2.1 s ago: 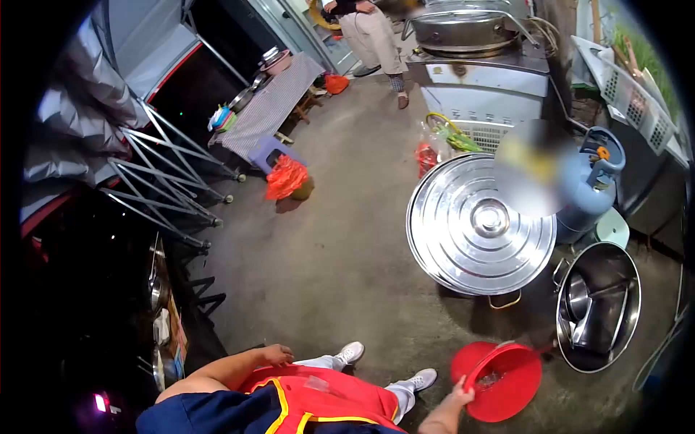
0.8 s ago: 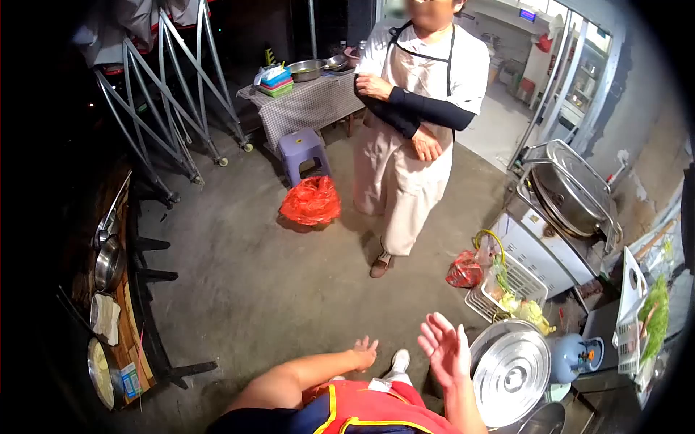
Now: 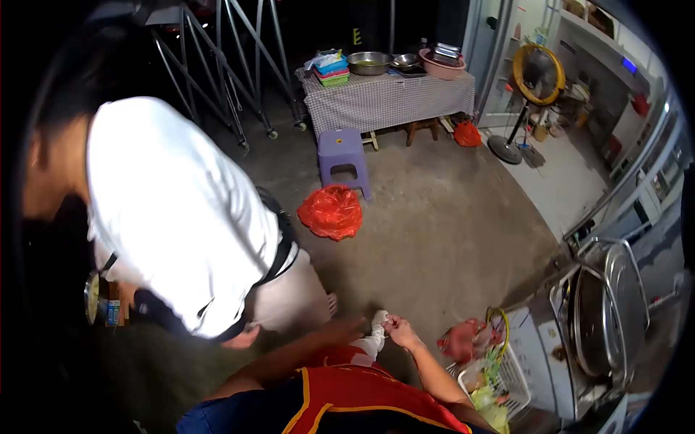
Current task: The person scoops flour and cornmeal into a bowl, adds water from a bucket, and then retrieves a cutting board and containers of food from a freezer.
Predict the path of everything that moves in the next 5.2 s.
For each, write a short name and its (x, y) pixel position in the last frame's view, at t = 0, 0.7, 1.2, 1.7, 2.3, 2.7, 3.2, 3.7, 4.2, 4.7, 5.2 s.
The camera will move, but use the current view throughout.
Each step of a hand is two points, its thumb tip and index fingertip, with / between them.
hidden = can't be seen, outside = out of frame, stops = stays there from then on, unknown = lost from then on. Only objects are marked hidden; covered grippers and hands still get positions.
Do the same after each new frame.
steel basin of green beans: (369, 63) (369, 63) (369, 63) (369, 63) (369, 63) (383, 82) (330, 127) (230, 153) (146, 180) (116, 201) (116, 208)
left hand: (362, 336)/(362, 319) (343, 223)/(335, 225) (330, 204)/(329, 210) (209, 99)/(193, 107) (263, 56)/(257, 54) (146, 141)/(123, 176) (235, 189)/(216, 205) (368, 306)/(370, 303) (226, 326)/(229, 327) (211, 286)/(213, 285) (202, 285)/(208, 288)
right hand: (386, 324)/(389, 318) (436, 204)/(437, 207) (405, 110)/(403, 115) (381, 74)/(383, 67) (363, 67)/(363, 69) (400, 81)/(398, 85) (358, 115)/(360, 115) (261, 142)/(265, 138) (171, 172)/(171, 176) (133, 195)/(134, 200) (131, 203)/(131, 201)

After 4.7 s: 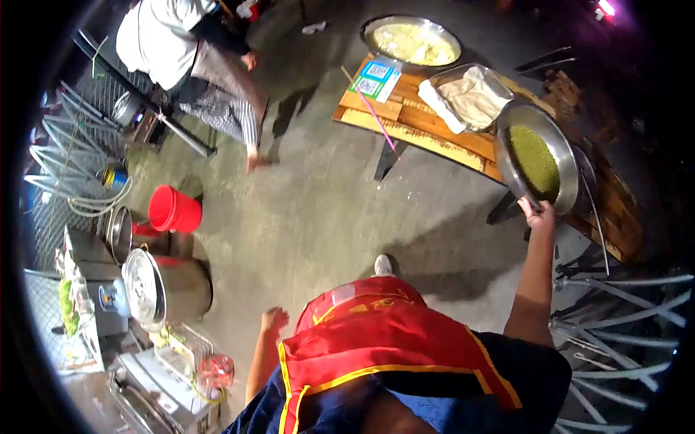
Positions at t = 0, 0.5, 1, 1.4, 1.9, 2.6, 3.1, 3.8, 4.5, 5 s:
steel basin of green beans: (536, 161) (525, 154) (513, 181) hidden hidden hidden hidden hidden hidden hidden
left hand: (287, 314)/(289, 316) (289, 308)/(291, 306) (281, 381)/(284, 379) (279, 424)/(279, 422) outside outside outside outside outside outside
right hand: (538, 200)/(530, 195) (529, 184)/(535, 182) (404, 225)/(406, 230) (216, 304)/(218, 302) (197, 421)/(197, 421) outside outside outside outside outside

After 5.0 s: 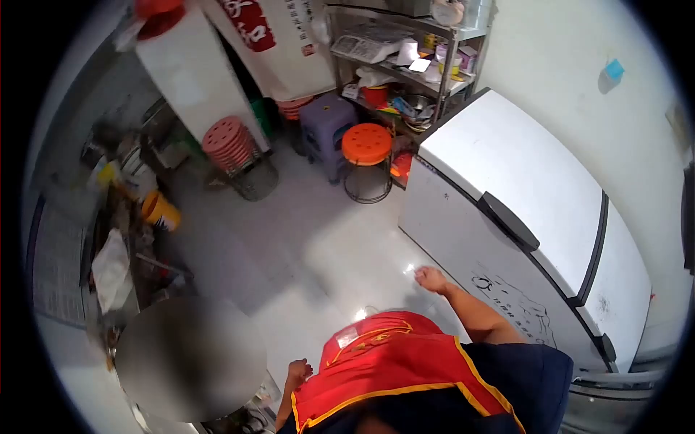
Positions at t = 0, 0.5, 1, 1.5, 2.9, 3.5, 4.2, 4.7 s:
white chest freezer lid with dark handle: (516, 184) (516, 184) (516, 184) (516, 184) (516, 184) (516, 184) (518, 188) (525, 166)
left hand: (310, 368)/(305, 366) (290, 219)/(291, 222) (308, 186)/(307, 189) (301, 172)/(297, 174) (285, 152)/(283, 151) (330, 130)/(329, 133) (407, 148)/(405, 145) (428, 76)/(432, 81)
right hand: (417, 276)/(417, 276) (444, 232)/(442, 236) (405, 95)/(409, 86) (415, 72)/(419, 66) (402, 89)/(407, 82) (429, 222)/(425, 234) (524, 221)/(516, 229) (569, 184)/(566, 188)

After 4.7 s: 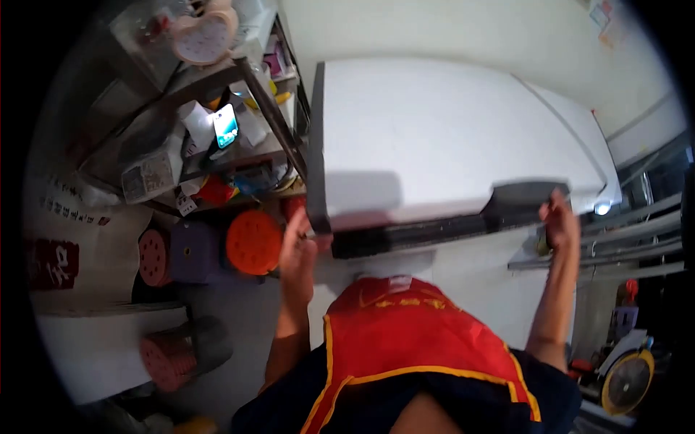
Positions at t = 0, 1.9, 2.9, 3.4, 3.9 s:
white chest freezer lid with dark handle: (451, 146) (462, 51) hidden hidden hidden
left hand: (309, 242)/(305, 211) (387, 201)/(383, 201) unknown
right hand: (557, 193)/(556, 202) outside unknown

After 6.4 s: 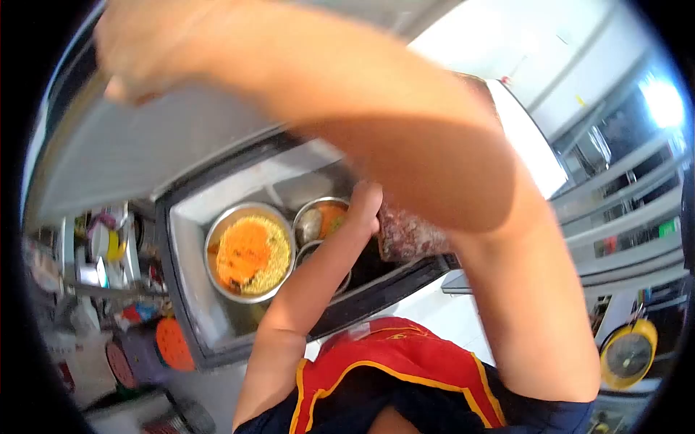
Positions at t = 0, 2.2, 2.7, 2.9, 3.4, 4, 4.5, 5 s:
white chest freezer lid with dark handle: (174, 136) hidden (151, 198) (144, 213) (127, 224) (128, 234) (164, 235) (164, 235)
worn wooden cutting board: (421, 222) (455, 152) stops
steel basin of shredded carrot and chopped vegetables: (250, 252) hidden (239, 261) (237, 265) (228, 277) stops

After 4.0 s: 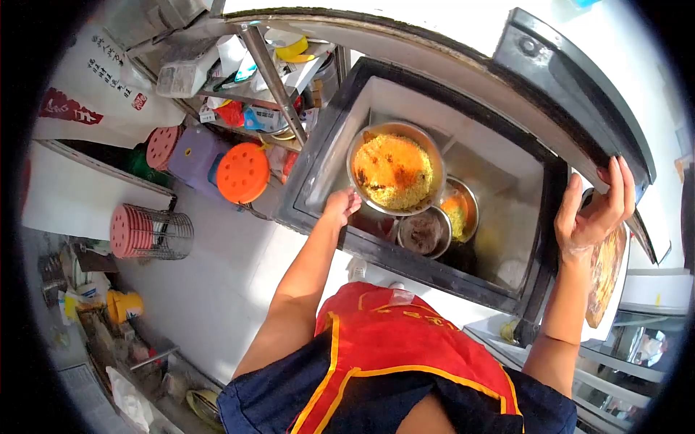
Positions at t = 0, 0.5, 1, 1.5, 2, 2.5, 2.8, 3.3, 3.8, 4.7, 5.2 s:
white chest freezer lid with dark handle: (478, 67) (429, 92) (429, 92) (429, 92) (429, 92) (429, 92) (415, 126) (465, 138) (443, 123) (471, 105) (483, 18)
steel basin of shredded carrot and chopped vegetables: (396, 167) (385, 165) (369, 164) (375, 163) (383, 165) (393, 182) (397, 192) (410, 203) (389, 194) (391, 189) (392, 176)
left hand: (351, 188)/(355, 192) (346, 182)/(347, 185) (344, 169)/(341, 176) (360, 187)/(355, 186) (356, 169)/(352, 176) (329, 173)/(342, 168) (324, 174)/(342, 168) (318, 186)/(332, 179) (314, 204)/(318, 204) stops
right hand: (581, 174)/(617, 161) (467, 199)/(472, 169) (465, 209)/(463, 207) (453, 175)/(452, 177) (454, 159)/(448, 163) (478, 146)/(472, 146) (491, 161)/(484, 159) (479, 165)/(473, 163) (473, 159)/(467, 157) (489, 151)/(484, 148) outside

